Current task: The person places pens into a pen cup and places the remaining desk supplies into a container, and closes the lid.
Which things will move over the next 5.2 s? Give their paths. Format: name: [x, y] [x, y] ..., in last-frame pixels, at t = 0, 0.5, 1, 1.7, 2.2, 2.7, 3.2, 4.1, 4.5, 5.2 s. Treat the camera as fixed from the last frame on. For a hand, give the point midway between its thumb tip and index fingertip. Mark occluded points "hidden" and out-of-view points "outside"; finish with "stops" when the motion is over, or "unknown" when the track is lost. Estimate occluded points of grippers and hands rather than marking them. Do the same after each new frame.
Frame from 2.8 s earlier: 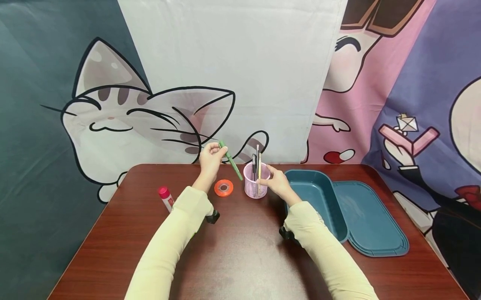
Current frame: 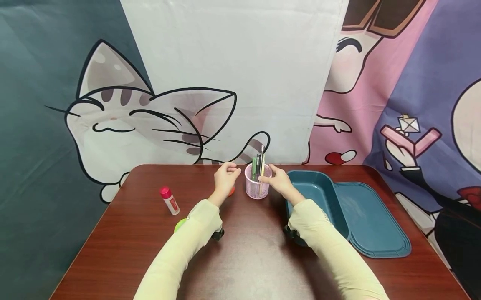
left hand: [237, 169] [231, 176] [227, 183] [226, 189] [225, 190] [225, 190] [226, 188] [222, 186] [222, 187] [231, 195]
right hand: [264, 171] [278, 169] [295, 173] [323, 180] [334, 187] [336, 193] stops

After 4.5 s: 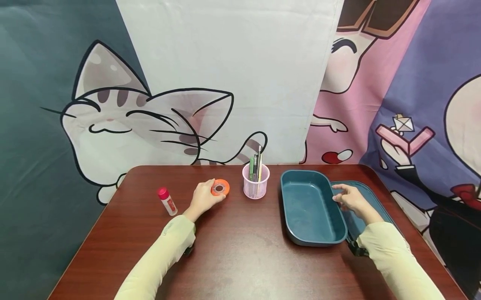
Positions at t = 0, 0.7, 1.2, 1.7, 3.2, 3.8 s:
orange tape roll: [219, 188] [229, 194] [244, 198] [265, 205] [306, 205] [312, 212]
left hand: [219, 187] [229, 195] [244, 199] [266, 207] [308, 205] [316, 212]

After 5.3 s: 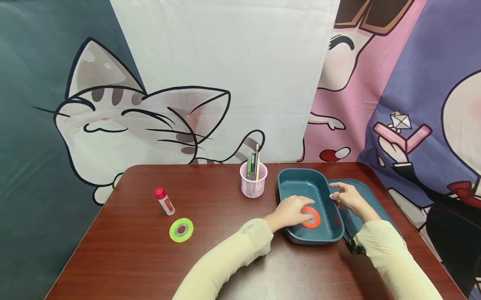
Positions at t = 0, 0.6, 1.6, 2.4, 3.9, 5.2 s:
glue bottle with red cap: [165, 202] [165, 202] [165, 202] [164, 201] [181, 189] [233, 188]
left hand: [314, 210] [279, 191] [201, 181] [158, 190] [173, 182] [225, 180]

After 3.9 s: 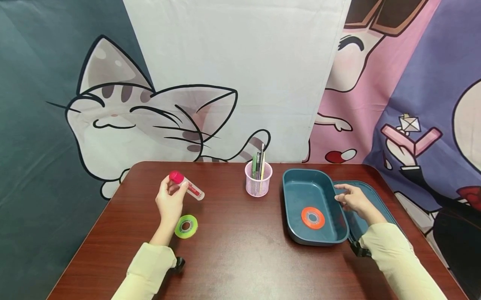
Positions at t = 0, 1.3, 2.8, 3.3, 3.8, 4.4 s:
glue bottle with red cap: [187, 186] [238, 186] [294, 202] [300, 208] stops
left hand: [179, 179] [231, 178] [293, 190] [302, 196] [305, 202] [304, 201]

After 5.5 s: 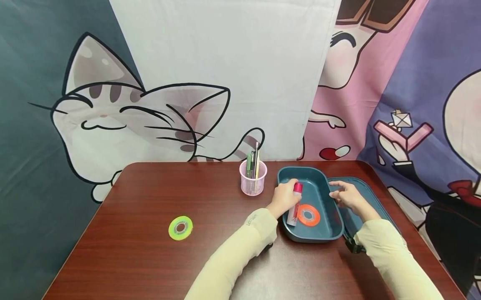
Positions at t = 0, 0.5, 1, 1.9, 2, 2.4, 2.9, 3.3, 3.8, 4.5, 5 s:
left hand: [300, 189] [299, 191] [299, 193] [300, 189] [300, 189] [298, 189] [281, 195] [256, 203] [227, 211] [197, 220] [184, 228]

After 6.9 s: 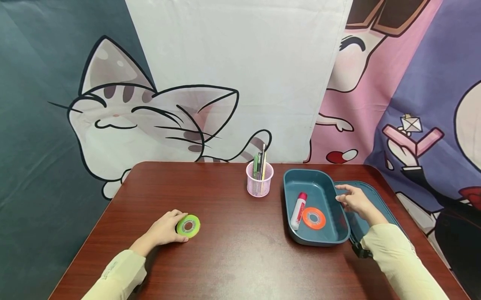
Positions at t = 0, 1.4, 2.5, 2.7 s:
green tape roll: [189, 226] [206, 211] [234, 195] [240, 192]
left hand: [186, 228] [205, 212] [232, 197] [238, 195]

